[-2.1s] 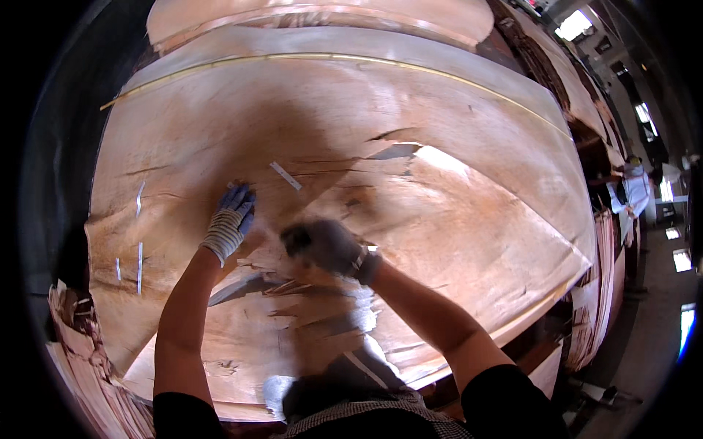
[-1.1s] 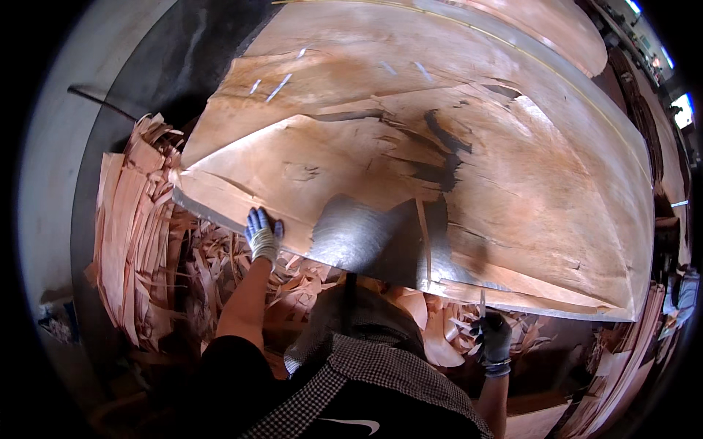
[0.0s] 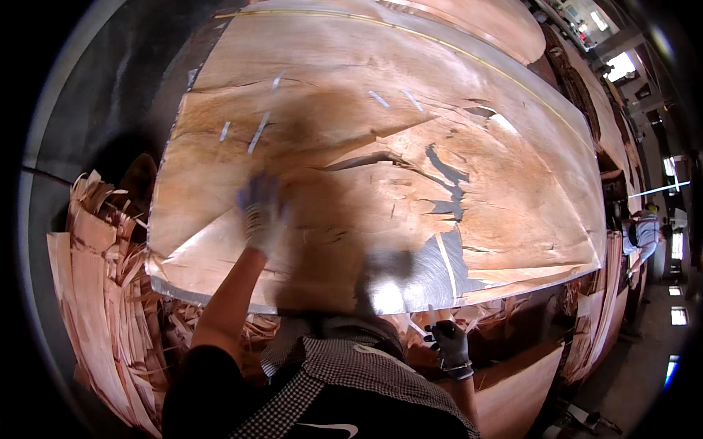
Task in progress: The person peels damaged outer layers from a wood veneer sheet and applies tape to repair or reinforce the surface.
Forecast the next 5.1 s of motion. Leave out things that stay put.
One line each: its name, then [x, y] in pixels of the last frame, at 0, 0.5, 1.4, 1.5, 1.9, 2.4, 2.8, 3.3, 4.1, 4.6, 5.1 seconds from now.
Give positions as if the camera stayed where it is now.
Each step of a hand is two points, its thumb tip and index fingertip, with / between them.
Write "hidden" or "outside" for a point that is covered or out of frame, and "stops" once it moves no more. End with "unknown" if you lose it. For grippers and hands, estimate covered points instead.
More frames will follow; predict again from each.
large torn veneer sheet: [401, 126] [397, 133] [405, 136] [405, 136] [405, 136] [405, 136] [405, 136] [432, 129] [429, 135] [437, 131] [475, 125]
black-handled knife: [434, 333] [423, 309] [369, 190] [372, 192] [404, 241] [453, 320] [490, 300] [553, 259] hidden hidden hidden
white tape strip: [417, 328] [408, 313] [373, 207] [369, 195] [354, 153] [358, 152] [359, 166] stops
white tape strip: hidden hidden hidden hidden hidden hidden [498, 267] [549, 239] [515, 154] [517, 186] [520, 198]
left hand: [286, 205]/[278, 177] [341, 172]/[340, 157] [352, 182]/[361, 165] [356, 183]/[364, 169] [360, 198]/[368, 181] [361, 189]/[371, 170] [441, 265]/[449, 252] [499, 191]/[485, 187] [457, 98]/[452, 97] [454, 101]/[450, 99] [482, 164]/[485, 147]
right hand: [435, 329]/[434, 326] [424, 314]/[423, 311] [369, 181]/[372, 187] [368, 183]/[377, 189] [398, 186]/[401, 191] [464, 299]/[458, 292] [500, 275]/[492, 276] [552, 241]/[551, 236] [519, 163]/[516, 161] [521, 202]/[518, 200] [524, 216]/[522, 211]

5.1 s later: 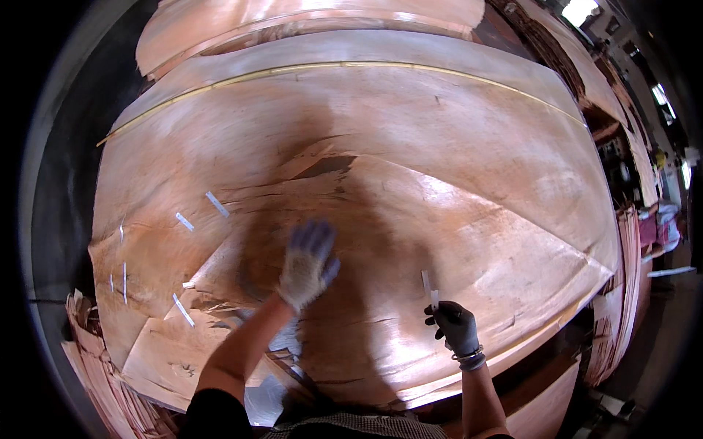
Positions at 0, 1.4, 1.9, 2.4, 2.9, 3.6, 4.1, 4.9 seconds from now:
large torn veneer sheet: [308, 203] [302, 211] [283, 194] stops
white tape strip: [427, 285] [502, 392] [481, 396] [407, 428] outside [145, 438] [104, 393] [94, 321]
left hand: [335, 262]/[332, 234] [429, 398]/[432, 384] [394, 426]/[391, 414] outside/[333, 431] outside [150, 417]/[140, 407] [143, 394]/[144, 385] [98, 313]/[102, 310]
right hand: [434, 315]/[432, 306] [503, 393]/[501, 389] [482, 392]/[478, 389] [417, 422]/[409, 415] outside [157, 437]/[158, 433] [113, 396]/[114, 392] [102, 322]/[103, 320]

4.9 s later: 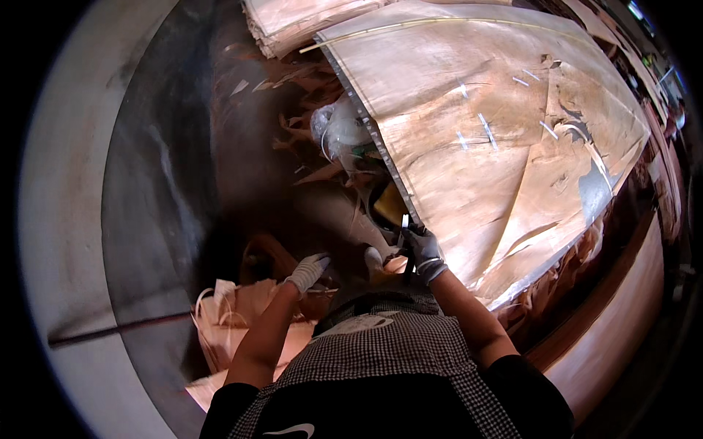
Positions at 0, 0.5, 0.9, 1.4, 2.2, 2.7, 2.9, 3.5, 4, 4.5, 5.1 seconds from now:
large torn veneer sheet: [522, 93] [522, 93] [522, 93] [522, 93] [520, 82] [519, 75] [521, 74] [523, 79] [518, 74] [523, 79] [523, 79]
long bamboo pole: [494, 20] [494, 20] [494, 20] [440, 16] [480, 40] [470, 15] [481, 25] [495, 44] [490, 38] [512, 76] [559, 139]
black-handled knife: [409, 261] [388, 215] hidden hidden hidden hidden hidden hidden hidden hidden hidden
white tape strip: [404, 224] hidden hidden hidden [397, 181] stops
left hand: [328, 260]/[330, 256] [308, 198]/[311, 198] [315, 72]/[314, 62] [320, 66]/[317, 65] [389, 121]/[394, 126] [397, 76]/[403, 83] [390, 101]/[395, 109] [391, 132]/[389, 134] [382, 127]/[380, 133] [384, 154]/[376, 162] [379, 140]/[392, 122]
right hand: [403, 231]/[400, 228] [400, 197]/[397, 197] [407, 208]/[408, 213] [405, 245]/[410, 250] [495, 296]/[499, 299] [583, 284]/[583, 288] [539, 315]/[542, 314] [480, 311]/[481, 319] [465, 307]/[468, 310] [423, 169]/[420, 176] [404, 285]/[399, 288]

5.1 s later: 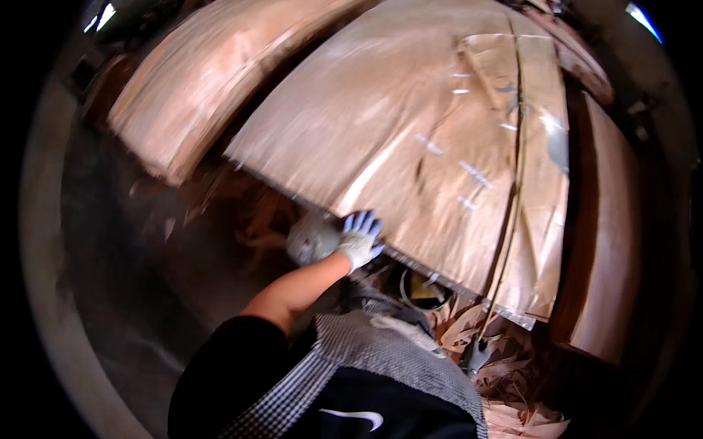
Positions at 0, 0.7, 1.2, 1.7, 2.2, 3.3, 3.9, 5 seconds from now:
long bamboo pole: [522, 137] [558, 140] [506, 96] [448, 72] [470, 92] [392, 94] [449, 96] [413, 84]
left hand: [381, 246]/[379, 221] [369, 249]/[371, 219] [372, 250]/[375, 220] [372, 246]/[375, 220] [367, 246]/[373, 220] [345, 218]/[346, 222] [416, 282]/[412, 282] [323, 294]/[323, 288]
right hand: [476, 334]/[475, 339] [500, 321]/[494, 331] [476, 246]/[483, 234] [453, 210]/[457, 200] [441, 275]/[451, 267] [529, 306]/[532, 294] [429, 244]/[434, 226] [386, 209]/[391, 200]

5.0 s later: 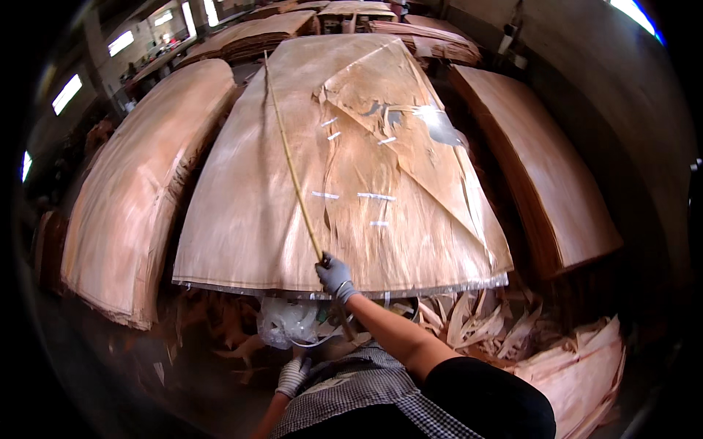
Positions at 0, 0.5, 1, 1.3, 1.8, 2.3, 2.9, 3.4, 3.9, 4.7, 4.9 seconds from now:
long bamboo pole: [288, 154] [252, 163] [228, 157] [214, 147] [121, 197] [75, 230] [65, 233] [55, 245] [52, 245] [47, 237] [45, 236]
black-handled knife: hidden hidden hidden hidden hidden hidden [79, 277] [65, 286] [60, 278] [52, 264] [50, 260]
bunch of pinkish veneer sheets: [143, 165] [143, 165] [143, 165] [143, 165] [143, 165] [143, 165] [143, 165] [73, 224] [70, 225] [65, 217] [64, 218]
left hand: [308, 360]/[306, 355] [245, 403]/[246, 399] [231, 409]/[231, 405] [201, 398]/[201, 395] [212, 428]/[215, 427] [124, 388]/[128, 388] [102, 375]/[105, 375] [65, 311]/[68, 309] [61, 292]/[62, 290] [57, 263]/[63, 262] [60, 268]/[63, 267]
right hand: [316, 265]/[318, 256] [259, 279]/[264, 276] [229, 261]/[237, 258] [227, 257]/[230, 255] [138, 250]/[139, 254] [91, 272]/[93, 275] [72, 260]/[75, 261] [61, 270]/[62, 271] [54, 255]/[55, 253] [49, 247]/[51, 247] [46, 244]/[49, 245]

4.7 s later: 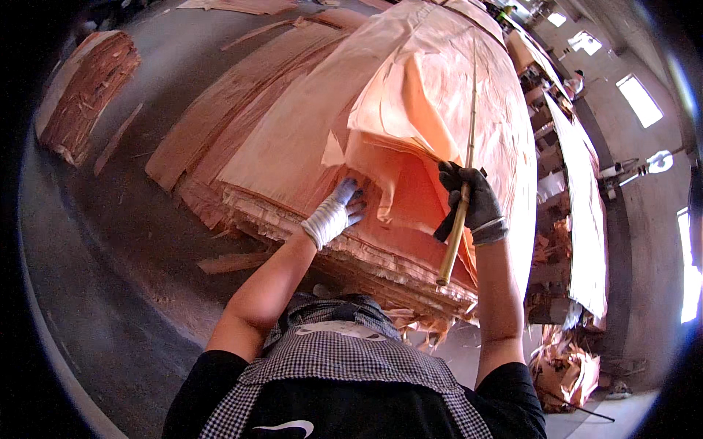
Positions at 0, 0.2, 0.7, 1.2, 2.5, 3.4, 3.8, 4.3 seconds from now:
long bamboo pole: [471, 132] [473, 125] [508, 128] [411, 138] [260, 97] [230, 154] [239, 146] hidden
black-handled knife: [447, 223] [453, 209] [487, 207] hidden hidden [234, 222] [205, 203] hidden
bunch of pinkish veneer sheets: [445, 104] [440, 102] [468, 97] [440, 123] [376, 68] hidden hidden hidden
narrow reddish veneer piece: [258, 126] [258, 126] [258, 126] [258, 126] [258, 126] [262, 158] [234, 143] [211, 135]
left hand: [355, 185]/[358, 186] [366, 208]/[365, 205] [329, 178]/[338, 181] [278, 229]/[288, 229] [154, 216]/[159, 219] [192, 193]/[194, 195] [219, 177]/[219, 179] [201, 172]/[203, 174]
right hand: [470, 168]/[452, 164] [477, 155]/[455, 153] [513, 147]/[495, 144] [387, 190]/[373, 187] [227, 166]/[225, 171] [241, 208]/[244, 208] [212, 194]/[211, 195] [201, 202]/[203, 201]

